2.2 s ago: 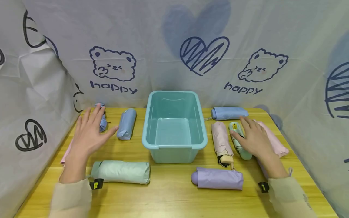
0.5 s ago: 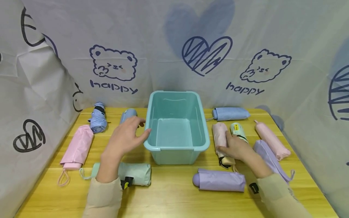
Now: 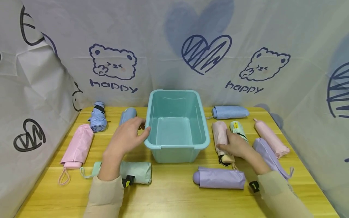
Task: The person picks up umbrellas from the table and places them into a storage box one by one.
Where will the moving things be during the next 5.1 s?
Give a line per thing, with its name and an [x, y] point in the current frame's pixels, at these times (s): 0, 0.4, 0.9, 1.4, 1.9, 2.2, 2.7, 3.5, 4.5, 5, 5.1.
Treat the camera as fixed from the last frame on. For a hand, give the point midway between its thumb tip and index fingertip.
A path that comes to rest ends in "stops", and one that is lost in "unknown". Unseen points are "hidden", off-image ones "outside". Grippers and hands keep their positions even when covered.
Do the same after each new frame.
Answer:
pale pink folded umbrella with beige handle: [222, 142] [221, 142] [221, 141] [220, 138] [222, 128] [221, 121] [211, 110] [183, 104] [175, 100] [174, 113] [172, 116]
right hand: [219, 135] [218, 134] [218, 134] [218, 130] [222, 123] [221, 118] [212, 108] [184, 104] [169, 98] [172, 114] [168, 116]

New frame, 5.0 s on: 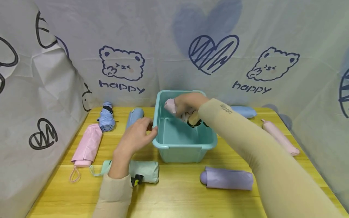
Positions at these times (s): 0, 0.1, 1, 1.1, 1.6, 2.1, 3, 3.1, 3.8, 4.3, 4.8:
pale pink folded umbrella with beige handle: [182, 113] [179, 116] [171, 129] stops
right hand: [178, 114] [175, 116] [167, 127] [166, 128] [166, 128] [166, 119] [159, 108] [160, 107] [183, 100] [207, 100] [224, 104]

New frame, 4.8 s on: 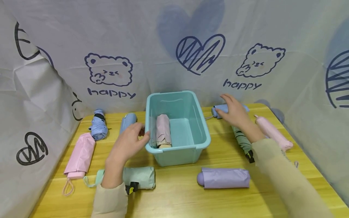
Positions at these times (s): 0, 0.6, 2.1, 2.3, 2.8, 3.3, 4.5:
light blue folded umbrella in sleeve: [226, 111] [227, 111] [227, 109] [228, 109] [231, 108] [232, 108] [220, 102]
right hand: [215, 103] [222, 107] [222, 110] [223, 109] [226, 107] [228, 108] [217, 104]

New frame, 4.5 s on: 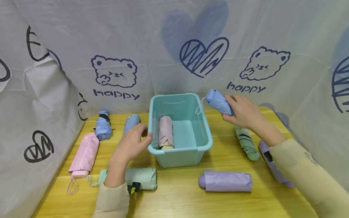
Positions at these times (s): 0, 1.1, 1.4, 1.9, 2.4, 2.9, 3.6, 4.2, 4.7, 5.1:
light blue folded umbrella in sleeve: [222, 104] [189, 101] [180, 106] [172, 110] [170, 116] [166, 125] [169, 127] [182, 134] stops
right hand: [220, 106] [190, 101] [182, 105] [172, 108] [168, 115] [164, 123] [173, 125] [174, 129] [174, 127] [167, 121]

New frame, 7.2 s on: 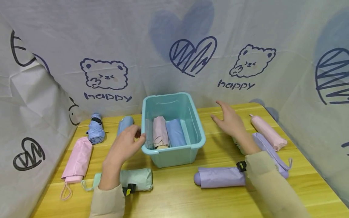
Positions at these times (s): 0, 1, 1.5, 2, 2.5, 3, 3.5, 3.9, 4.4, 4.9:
mint green umbrella with black stripes and yellow tag: [238, 144] [238, 137] [238, 136] [237, 136] [234, 129] [227, 122] [217, 114] [204, 110] [189, 112] [180, 110]
right hand: [211, 108] [229, 125] [231, 127] [230, 126] [229, 119] [222, 111] [211, 104] [197, 102] [182, 109] [173, 109]

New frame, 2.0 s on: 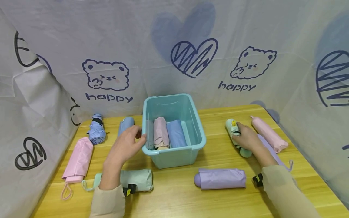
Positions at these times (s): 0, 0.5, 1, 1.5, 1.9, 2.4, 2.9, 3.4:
mint green umbrella with black stripes and yellow tag: [238, 137] [235, 131] [227, 123] [217, 116] [205, 111] [189, 113] [180, 111] [178, 118]
right hand: [231, 127] [230, 121] [223, 112] [211, 105] [198, 103] [182, 110] [174, 110] [171, 111]

